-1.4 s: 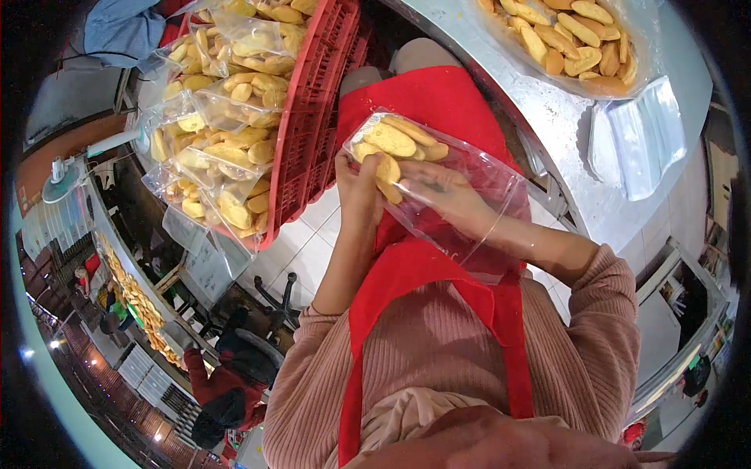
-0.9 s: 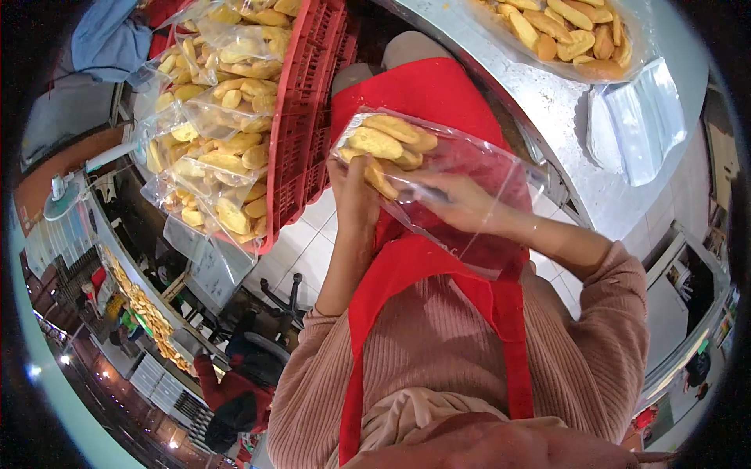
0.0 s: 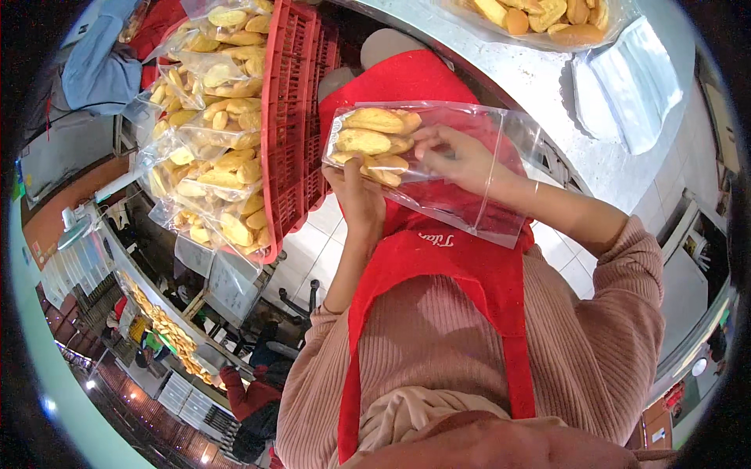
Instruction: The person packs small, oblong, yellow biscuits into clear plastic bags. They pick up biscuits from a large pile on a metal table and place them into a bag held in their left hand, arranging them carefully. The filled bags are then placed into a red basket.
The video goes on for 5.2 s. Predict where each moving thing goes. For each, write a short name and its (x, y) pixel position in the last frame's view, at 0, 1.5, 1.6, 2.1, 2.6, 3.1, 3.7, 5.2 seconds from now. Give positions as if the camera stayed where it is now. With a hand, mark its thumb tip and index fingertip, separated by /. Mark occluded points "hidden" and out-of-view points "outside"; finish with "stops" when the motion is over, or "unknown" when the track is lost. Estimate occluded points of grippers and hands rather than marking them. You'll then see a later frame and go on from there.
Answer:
clear plastic bag of biscuits: (422, 162) (440, 164) (441, 166) (446, 165) (448, 168) (444, 171) (449, 175) (462, 185)
left hand: (357, 155)/(340, 142) (365, 151)/(367, 135) (365, 154)/(367, 138) (365, 157)/(370, 139) (392, 161)/(380, 141) (415, 163)/(387, 137) (410, 169)/(373, 156) (406, 178)/(387, 156)
right hand: (421, 157)/(417, 141) (413, 167)/(400, 163) (419, 164)/(406, 167) (455, 179)/(461, 166) (435, 163)/(431, 165) (425, 166)/(416, 158) (434, 178)/(417, 161) (443, 163)/(431, 168)

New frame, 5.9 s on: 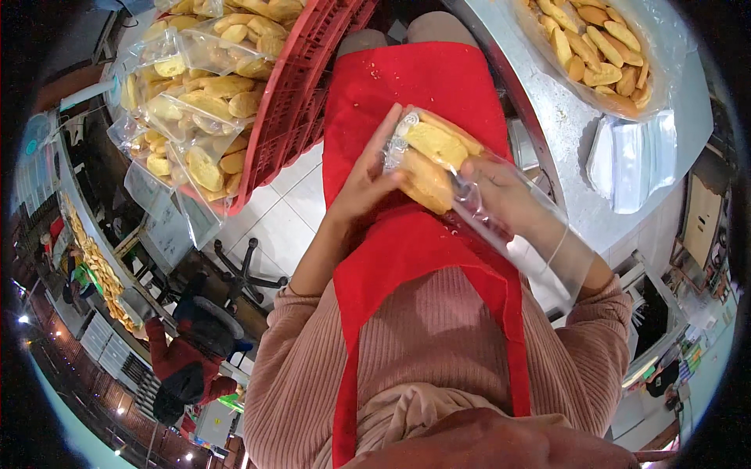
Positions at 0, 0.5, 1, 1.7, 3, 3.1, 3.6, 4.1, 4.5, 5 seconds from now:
clear plastic bag of biscuits: (472, 191) (470, 167) (474, 191) (474, 179) (526, 191) (532, 200) (453, 131) (450, 128) (444, 143) (390, 99)
oblong yellow biscuit: hidden hidden hidden hidden hidden hidden (541, 145) (475, 114) hidden hidden
left hand: (405, 162)/(398, 106) (420, 151)/(408, 101) (437, 180)/(420, 106) (430, 152)/(422, 93) (401, 124)/(473, 112) (434, 164)/(492, 120) (385, 100)/(415, 83) (357, 94)/(392, 85) (362, 112)/(381, 105) (287, 125)/(322, 99)
right hand: (458, 171)/(445, 175) (469, 180)/(454, 172) (456, 205)/(445, 182) (464, 194)/(451, 183) (588, 172)/(528, 148) (600, 174)/(541, 151) (529, 182)/(503, 154) (506, 148)/(491, 119) (462, 148)/(444, 134) (580, 60)/(591, 47)

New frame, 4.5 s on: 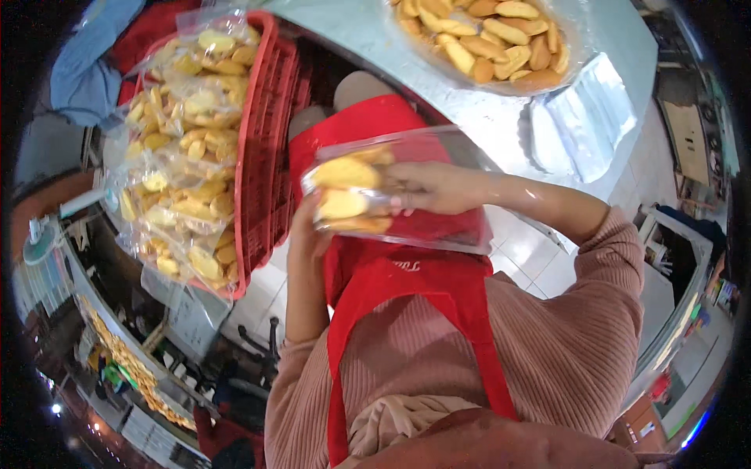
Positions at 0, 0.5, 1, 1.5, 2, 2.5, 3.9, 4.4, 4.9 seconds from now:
clear plastic bag of biscuits: (393, 190) (338, 166) (353, 167) (346, 170) (342, 163) (364, 184) (364, 184) (389, 211) (351, 173)
oblong golden biscuit: hidden (477, 51) (458, 68) (473, 71) (442, 118) (397, 186) hidden hidden hidden
left hand: (314, 188)/(331, 175) (261, 214)/(283, 184) (266, 208)/(291, 179) (264, 214)/(289, 183) (263, 211)/(287, 181) (284, 192)/(306, 175) (273, 206)/(293, 184) (309, 205)/(316, 177) (261, 210)/(281, 189)
right hand: (397, 192)/(382, 185) (489, 58)/(495, 39) (454, 79)/(475, 62) (468, 82)/(488, 56) (478, 81)/(486, 48) (414, 202)/(385, 178) (431, 159)/(404, 142) (373, 221)/(370, 202) (516, 66)/(536, 64)

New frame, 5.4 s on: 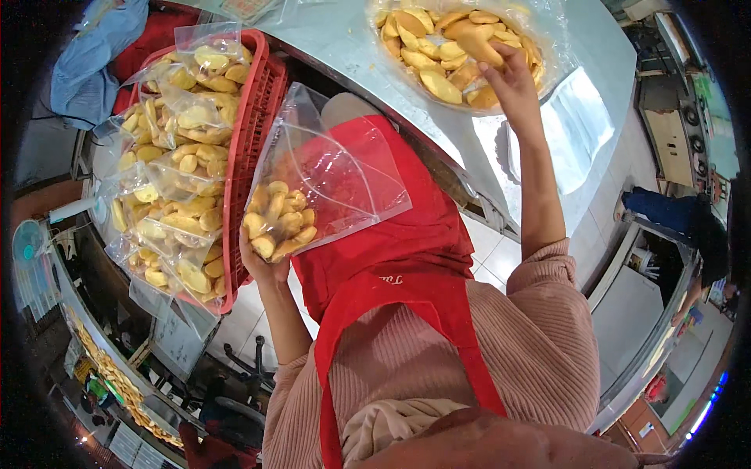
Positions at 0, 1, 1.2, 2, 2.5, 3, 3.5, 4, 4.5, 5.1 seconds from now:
clear plastic bag of biscuits: (317, 185) (361, 219) (369, 225) (397, 243) (394, 241) (278, 235) (277, 253) (339, 209) (384, 236) (388, 228)
oblong golden biscuit: (479, 48) (351, 225) (352, 228) hidden hidden hidden hidden hidden hidden hidden
oblong yellow biscuit: hidden hidden hidden hidden hidden hidden hidden (409, 208) (370, 233) hidden
left hand: (241, 228)/(260, 204) (281, 212)/(293, 193) (290, 210)/(311, 201) (333, 224)/(338, 211) (325, 228)/(328, 200) (248, 224)/(281, 190) (256, 220)/(280, 186) (250, 219)/(270, 189) (293, 203)/(332, 192) (326, 235)/(321, 204)
right hand: (484, 65)/(488, 48) (378, 229)/(354, 209) (373, 230)/(357, 201) (391, 257)/(382, 242) (398, 243)/(382, 233) (471, 84)/(475, 69) (486, 88)/(481, 66) (448, 215)/(420, 180) (387, 241)/(369, 220) (399, 243)/(371, 221)

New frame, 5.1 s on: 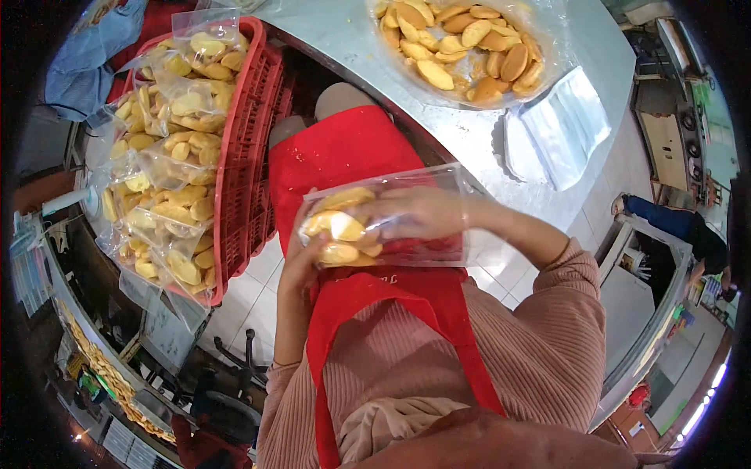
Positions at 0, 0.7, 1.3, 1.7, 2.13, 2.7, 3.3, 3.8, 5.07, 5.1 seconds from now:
clear plastic bag of biscuits: (381, 220) (292, 263) (337, 191) (370, 220) (388, 234) (329, 204) (376, 206) (377, 223) (382, 226) (383, 225)
oblong golden biscuit: hidden hidden (444, 120) (383, 218) (388, 237) hidden hidden hidden hidden hidden
left hand: (318, 225)/(314, 195) (235, 223)/(269, 182) (264, 204)/(285, 195) (294, 193)/(321, 190) (322, 199)/(339, 194) (238, 241)/(258, 212) (310, 227)/(298, 175) (337, 253)/(324, 174) (333, 274)/(323, 214) (332, 274)/(323, 215)
right hand: (393, 235)/(365, 212) (470, 58)/(473, 45) (461, 115)/(447, 104) (405, 208)/(385, 198) (405, 243)/(387, 224) (491, 78)/(483, 58) (396, 213)/(377, 202) (381, 238)/(355, 221) (375, 243)/(350, 229) (374, 243)/(350, 230)

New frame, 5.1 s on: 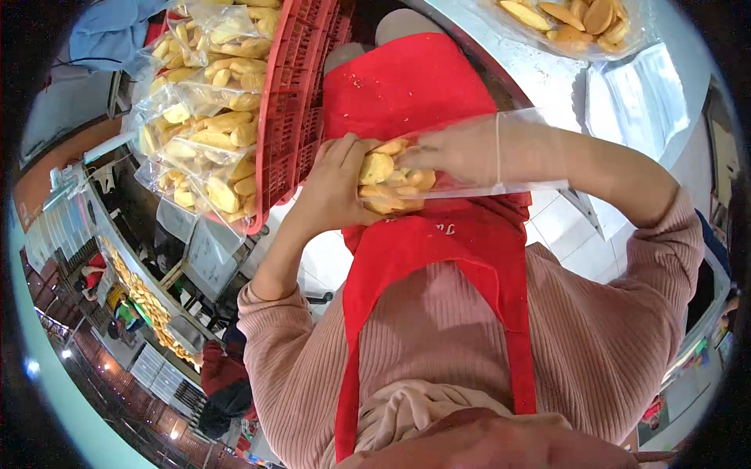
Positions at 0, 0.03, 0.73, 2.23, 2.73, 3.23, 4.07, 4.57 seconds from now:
clear plastic bag of biscuits: (444, 164) (445, 163) (381, 114) (318, 123) (372, 184) (406, 171) (442, 172) (455, 174)
oblong yellow biscuit: hidden hidden hidden hidden hidden outside (445, 170) (464, 171)
left hand: (382, 211)/(378, 143) (382, 210)/(378, 144) (358, 186)/(318, 138) (361, 161)/(364, 135) (337, 161)/(318, 136) (348, 148)/(308, 143) (357, 155)/(362, 119) (372, 119)/(404, 127)
right hand: (434, 182)/(408, 163) (433, 181)/(407, 164) (530, 9)/(511, 3) outside outside outside (468, 182)/(440, 151) (478, 183)/(465, 157)

